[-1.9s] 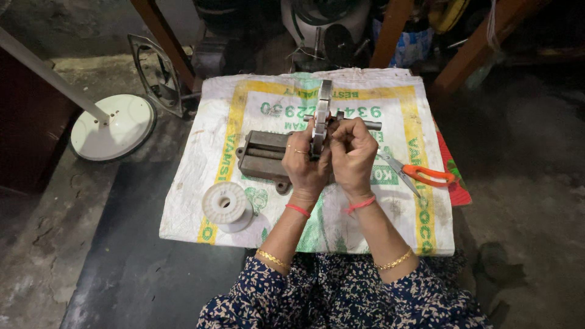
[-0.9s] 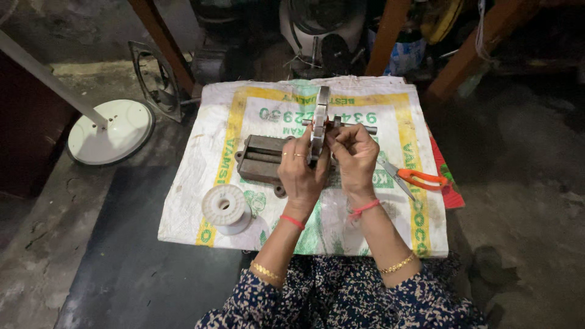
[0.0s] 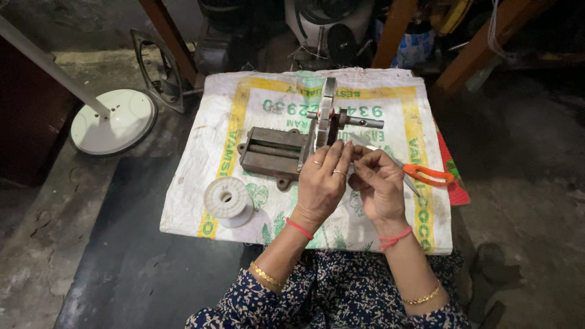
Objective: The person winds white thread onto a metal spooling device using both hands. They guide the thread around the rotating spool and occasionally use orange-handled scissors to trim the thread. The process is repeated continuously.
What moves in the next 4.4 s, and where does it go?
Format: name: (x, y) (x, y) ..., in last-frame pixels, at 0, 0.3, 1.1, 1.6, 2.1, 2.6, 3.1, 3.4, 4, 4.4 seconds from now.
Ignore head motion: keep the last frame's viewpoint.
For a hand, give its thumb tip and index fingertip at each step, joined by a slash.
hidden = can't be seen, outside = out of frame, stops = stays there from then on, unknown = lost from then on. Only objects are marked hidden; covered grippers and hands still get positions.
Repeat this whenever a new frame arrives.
thin winding thread: (352, 162) (349, 169) (331, 151) (322, 145) (315, 142) (316, 138) (318, 135) (332, 129) (336, 123) (338, 121)
left hand: (344, 163)/(349, 139) (343, 162)/(346, 146) (331, 161)/(333, 157) (312, 146)/(312, 144) (296, 137)/(295, 138) (291, 128)/(289, 127) (295, 120)/(294, 121) (299, 118)/(295, 120) (307, 122)/(305, 124) (310, 123)/(308, 123)
right hand: (359, 162)/(362, 161) (350, 174)/(353, 170) (338, 152)/(331, 143) (331, 145)/(329, 139) (328, 144)/(329, 138) (327, 147)/(327, 139) (329, 146)/(328, 141) (344, 136)/(347, 133) (353, 137)/(354, 148) (383, 118)/(376, 128)

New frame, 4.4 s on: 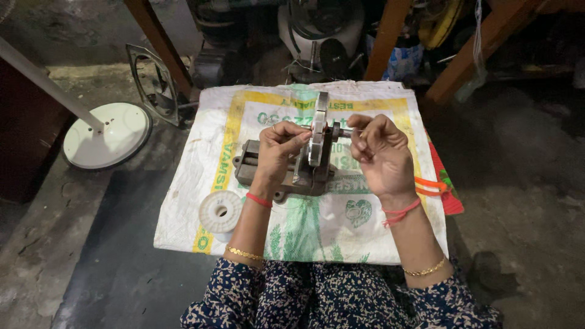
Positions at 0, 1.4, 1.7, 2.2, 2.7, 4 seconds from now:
thin winding thread: (334, 133) (347, 173) (347, 188) (358, 173) (329, 163) (329, 139)
left hand: (307, 135)/(305, 136) (340, 187)/(346, 163) (340, 185)/(342, 170) (338, 181)/(338, 182) (320, 170)/(320, 172) (295, 127)/(292, 130)
right hand: (377, 131)/(371, 141) (345, 183)/(346, 182) (351, 194)/(348, 185) (388, 159)/(375, 160) (332, 167)/(330, 155) (354, 147)/(347, 149)

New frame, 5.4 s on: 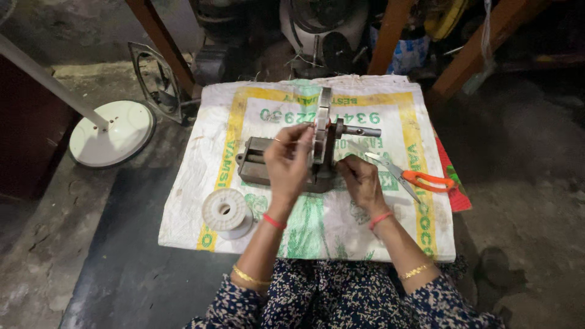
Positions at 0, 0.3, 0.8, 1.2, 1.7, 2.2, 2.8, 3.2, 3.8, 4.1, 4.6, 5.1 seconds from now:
left hand: (312, 132)/(309, 126) (330, 141)/(316, 131) (331, 139)/(316, 137) (330, 138)/(316, 140) (331, 136)/(315, 139) (329, 136)/(315, 132) (331, 136)/(317, 136) (332, 135)/(317, 130) (329, 146)/(315, 142) stops
right hand: (341, 165)/(342, 169) (339, 166)/(340, 172) (333, 171)/(337, 172) (331, 174)/(333, 171) (343, 175)/(345, 176) (337, 172)/(338, 180) stops

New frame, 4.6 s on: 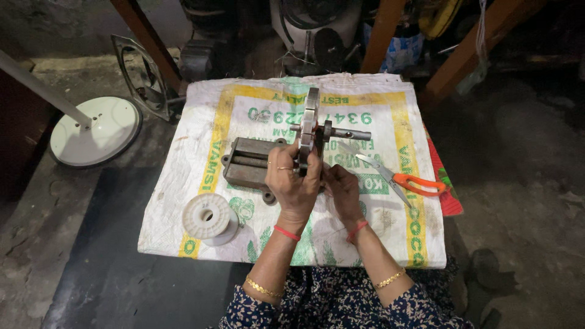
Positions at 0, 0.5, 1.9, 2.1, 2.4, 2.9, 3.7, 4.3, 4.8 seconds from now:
thin winding thread: (324, 165) (324, 167) (326, 170) (325, 169) (324, 168) (323, 168) (325, 168) (341, 183) (345, 178)
left hand: (312, 151)/(300, 144) (314, 150)/(301, 145) (313, 141)/(298, 141) (315, 138)/(299, 141) (319, 139)/(303, 139) (314, 141)/(299, 134) (318, 139)/(302, 136) (334, 194)/(339, 167) (331, 189)/(329, 187)
right hand: (328, 173)/(326, 182) (328, 172)/(329, 182) (326, 175)/(326, 184) (326, 175)/(325, 183) (324, 172)/(325, 182) (325, 174)/(324, 184) (326, 173)/(326, 181) (334, 190)/(328, 187) (361, 172)/(360, 169)

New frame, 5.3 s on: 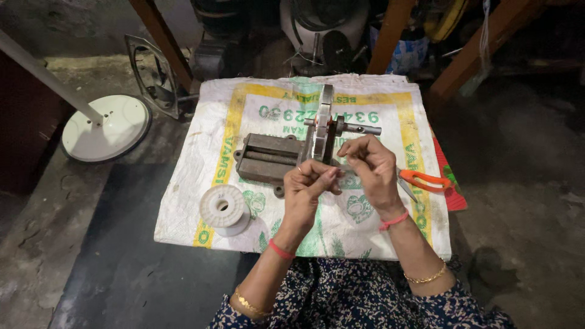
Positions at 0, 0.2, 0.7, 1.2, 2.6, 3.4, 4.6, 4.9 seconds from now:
thin winding thread: (342, 166) (346, 169) (328, 161) (316, 145) (327, 130) (330, 132) (332, 139) (329, 139)
left hand: (332, 172)/(334, 174) (328, 174)/(331, 177) (324, 173)/(325, 176) (292, 139)/(294, 143) (288, 119)/(287, 123) (303, 127)/(302, 130) (311, 133)/(309, 123) (312, 134)/(310, 125)
right hand: (351, 159)/(351, 153) (365, 164)/(357, 142) (332, 157)/(330, 150) (329, 149)/(329, 143) (345, 140)/(346, 136) (354, 145)/(348, 160) (337, 143)/(341, 144) (333, 144)/(340, 151)

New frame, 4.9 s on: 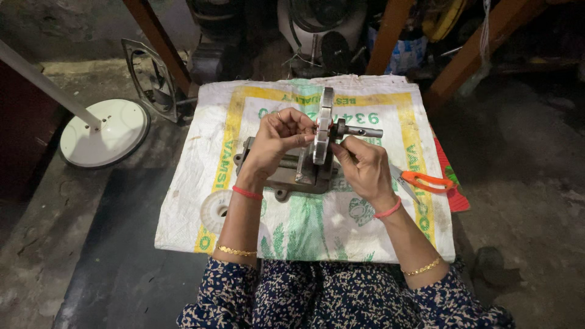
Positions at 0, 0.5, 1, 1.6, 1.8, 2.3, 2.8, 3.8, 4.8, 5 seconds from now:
thin winding thread: (329, 142) (329, 144) (328, 162) (353, 181) (359, 173) (336, 164) (322, 152) (333, 136) (342, 148) (341, 147)
left hand: (312, 137)/(309, 127) (305, 139)/(305, 122) (303, 131)/(300, 121) (346, 185)/(352, 166) (349, 185)/(352, 172) (325, 165)/(326, 165) (305, 152)/(303, 154) (301, 122)/(296, 125) (307, 131)/(306, 125) (309, 130)/(311, 123)
right hand: (333, 147)/(340, 154) (333, 147)/(347, 159) (335, 172)/(344, 181) (356, 185)/(351, 178) (370, 180)/(363, 177) (347, 163)/(339, 152) (337, 155)/(330, 145) (353, 146)/(346, 150) (362, 162)/(361, 178) (356, 156)/(357, 171)

